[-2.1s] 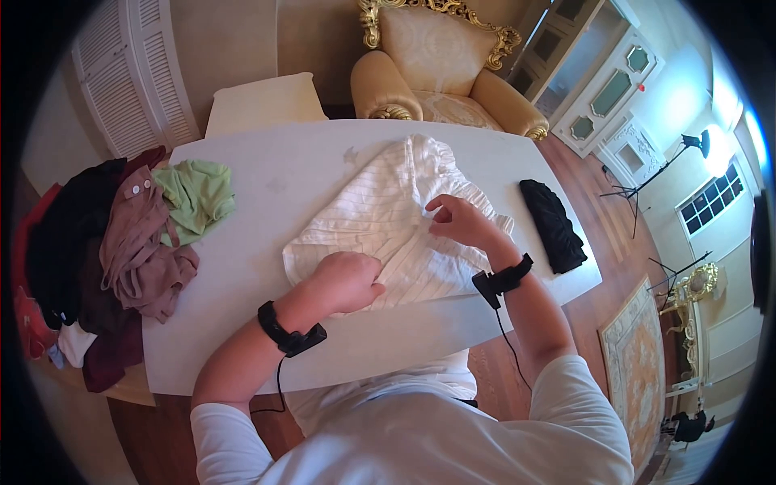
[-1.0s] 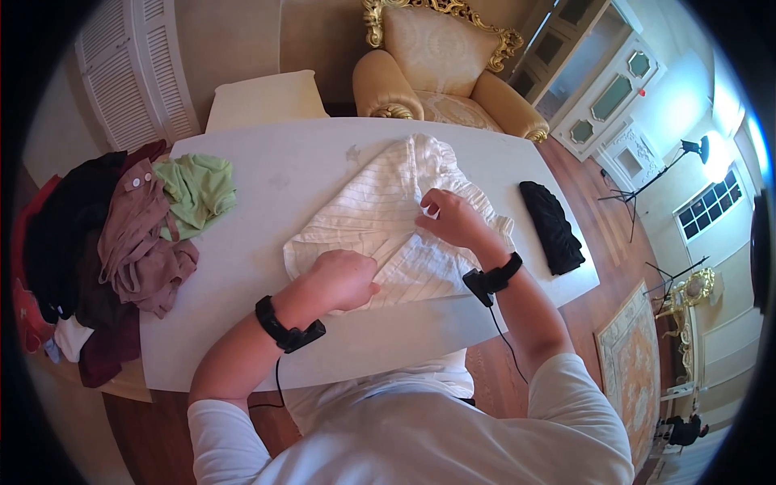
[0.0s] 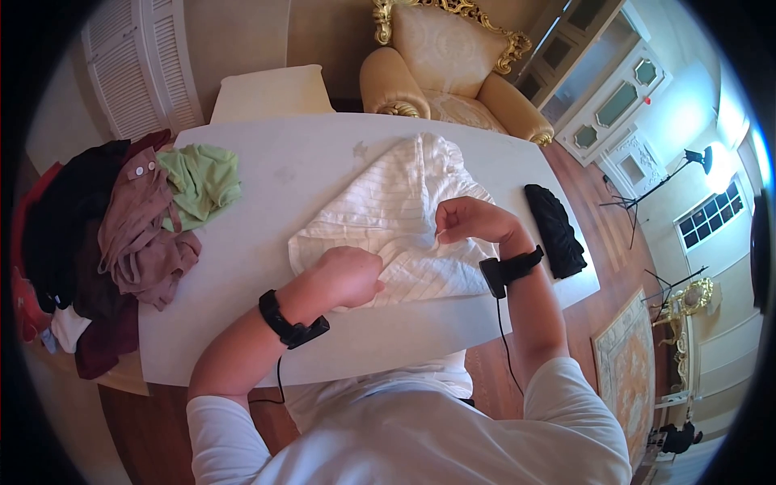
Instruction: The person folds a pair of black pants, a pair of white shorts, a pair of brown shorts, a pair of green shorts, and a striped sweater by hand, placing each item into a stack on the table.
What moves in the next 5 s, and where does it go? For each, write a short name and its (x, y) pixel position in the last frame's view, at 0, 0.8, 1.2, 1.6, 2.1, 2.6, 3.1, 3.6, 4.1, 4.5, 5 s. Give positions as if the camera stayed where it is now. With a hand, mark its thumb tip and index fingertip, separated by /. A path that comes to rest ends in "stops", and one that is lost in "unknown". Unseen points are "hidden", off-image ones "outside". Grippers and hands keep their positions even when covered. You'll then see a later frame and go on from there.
white striped shorts: (406, 226) (405, 225) (403, 224) (410, 225) (412, 225) (414, 224) (411, 224) (411, 246) (420, 239) (419, 233) (418, 231)
left hand: (378, 287)/(363, 281) (378, 286)/(363, 282) (378, 282)/(365, 278) (322, 239)/(314, 213) (326, 255)/(308, 218) (316, 244)/(308, 226) (319, 237)/(316, 216) (322, 260)/(328, 257) (312, 220)/(329, 239) (318, 236)/(323, 240) (320, 249)/(322, 243)
right hand: (440, 238)/(442, 233) (426, 222)/(431, 214) (420, 234)/(423, 221) (416, 260)/(415, 239) (375, 323)/(364, 280) (345, 308)/(324, 260) (356, 296)/(334, 277) (363, 342)/(330, 306) (386, 295)/(371, 279) (448, 213)/(441, 209) (427, 244)/(439, 193)

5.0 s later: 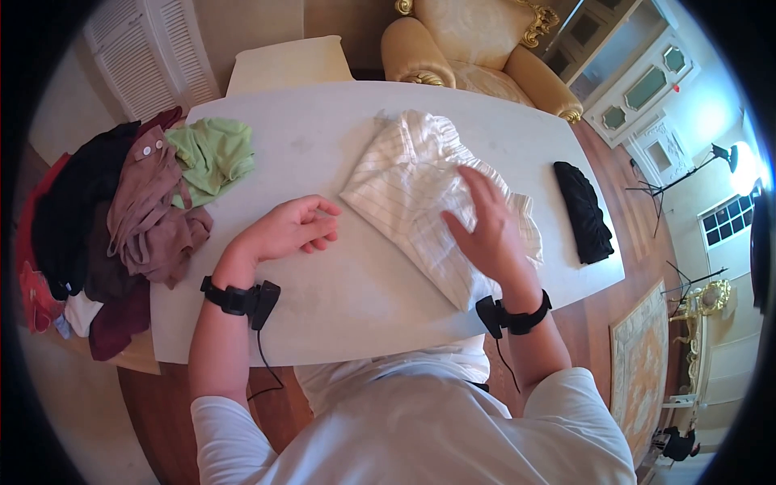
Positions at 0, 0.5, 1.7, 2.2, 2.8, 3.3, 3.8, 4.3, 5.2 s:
right hand: (447, 219)/(460, 166) (409, 259)/(411, 206) (445, 207)/(448, 177) (445, 212)/(439, 190) (469, 194)/(466, 183) (457, 202)/(450, 174) (359, 201)/(365, 178) (354, 191)/(361, 174) (381, 217)/(366, 180)

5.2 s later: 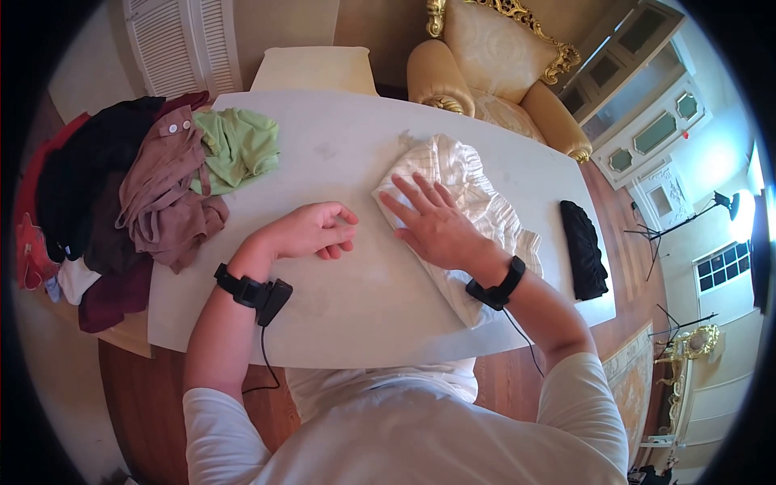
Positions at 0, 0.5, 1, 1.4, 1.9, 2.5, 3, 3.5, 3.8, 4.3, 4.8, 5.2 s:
white striped shorts: (455, 227) (456, 226) (458, 225) (463, 227) (467, 232) (458, 220) (410, 197) (417, 195) (417, 194) (417, 188) (410, 176) (409, 175)
left hand: (353, 231)/(353, 226) (353, 231)/(353, 226) (352, 231)/(352, 227) (351, 232)/(352, 226) (370, 261)/(371, 238) (403, 280)/(422, 244) (340, 251)/(375, 215) (348, 246)/(374, 218) (356, 242)/(367, 220) (368, 226)/(359, 222) (352, 197)/(344, 190) (350, 214)/(344, 196)

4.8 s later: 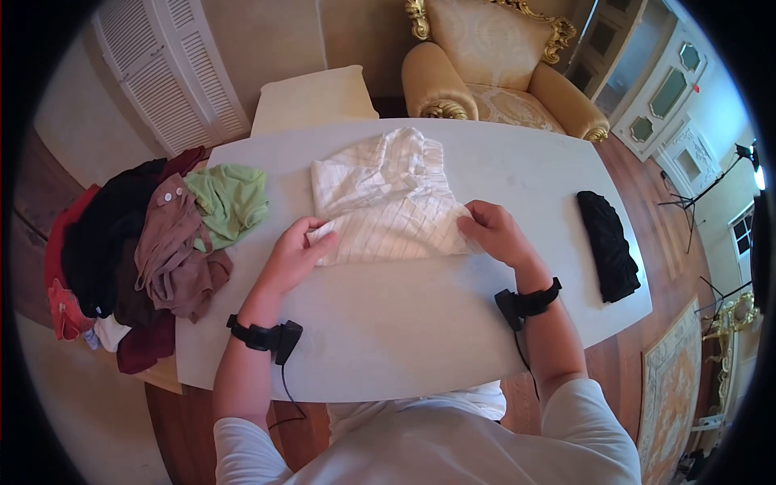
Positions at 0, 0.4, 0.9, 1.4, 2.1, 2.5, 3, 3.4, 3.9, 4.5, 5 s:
white striped shorts: (390, 204) (389, 204) (389, 223) (385, 223) (389, 211) (388, 211) (396, 234) (392, 242) (401, 250) (404, 253) (405, 261)
left hand: (333, 237)/(328, 229) (334, 254)/(330, 235) (347, 317)/(345, 278) (376, 317)/(371, 291) (351, 267)/(366, 234) (353, 276)/(378, 249) (365, 298)/(373, 276) (305, 232)/(285, 213) (330, 292)/(319, 277) (329, 258)/(319, 239) (332, 241)/(316, 222)
right hand: (460, 224)/(462, 225) (452, 246)/(457, 224) (461, 281)/(449, 265) (452, 260)/(445, 249) (458, 245)/(461, 227) (436, 252)/(434, 245) (439, 277)/(446, 276) (441, 280)/(448, 281) (468, 260)/(461, 258) (450, 260)/(444, 255) (467, 234)/(458, 227)

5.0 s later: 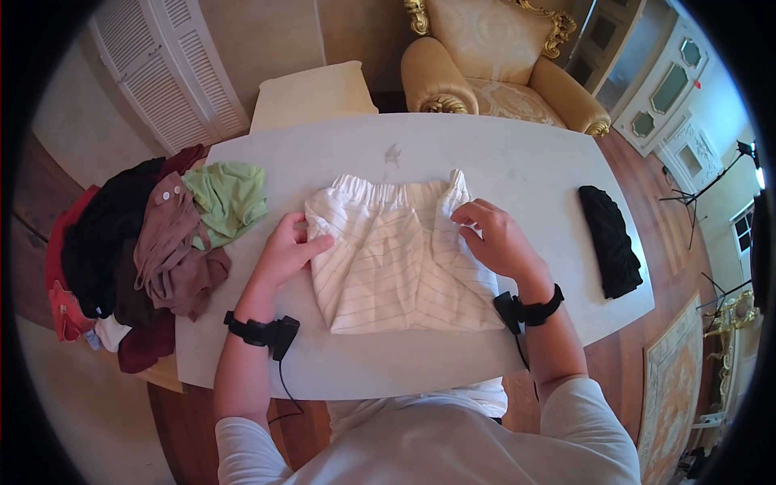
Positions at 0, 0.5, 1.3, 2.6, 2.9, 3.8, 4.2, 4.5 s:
white striped shorts: (404, 257) (405, 259) (399, 259) (424, 257) (420, 257) (416, 257) (415, 253) (422, 259)
left hand: (330, 237)/(314, 219) (344, 248)/(334, 210) (357, 273)/(380, 244) (395, 247)/(401, 212) (394, 254)/(401, 215) (369, 214)/(352, 198) (373, 220)/(374, 198) (380, 240)/(378, 221)
right hand: (466, 229)/(458, 222) (459, 233)/(455, 226) (423, 246)/(408, 225) (453, 257)/(435, 219) (450, 259)/(426, 224) (456, 212)/(463, 183) (457, 208)/(449, 179) (469, 230)/(448, 184)

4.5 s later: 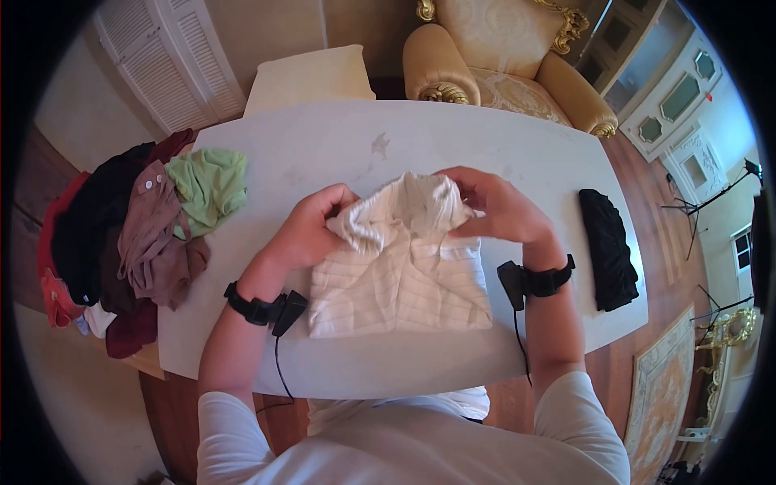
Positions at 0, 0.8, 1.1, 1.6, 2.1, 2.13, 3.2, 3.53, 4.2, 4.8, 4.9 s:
white striped shorts: (401, 261) (386, 287) (390, 288) (405, 317) (406, 326) (406, 326) (385, 259) (387, 290) (402, 263) (404, 267) (405, 269)
left hand: (359, 238)/(357, 217) (353, 278)/(369, 236) (353, 276)/(350, 253) (352, 334)/(357, 327) (344, 340)/(357, 322) (352, 341)/(365, 315) (361, 235)/(318, 193) (361, 245)/(347, 206) (353, 232)/(331, 214) (357, 241)/(345, 222) (363, 253)/(350, 230)
right hand: (455, 232)/(435, 181) (431, 265)/(402, 192) (462, 250)/(427, 221) (469, 328)/(457, 317) (478, 339)/(456, 329) (476, 339)/(454, 329) (389, 329)/(395, 269) (381, 261)/(367, 233) (445, 233)/(455, 208) (463, 243)/(454, 215) (465, 243)/(458, 220)

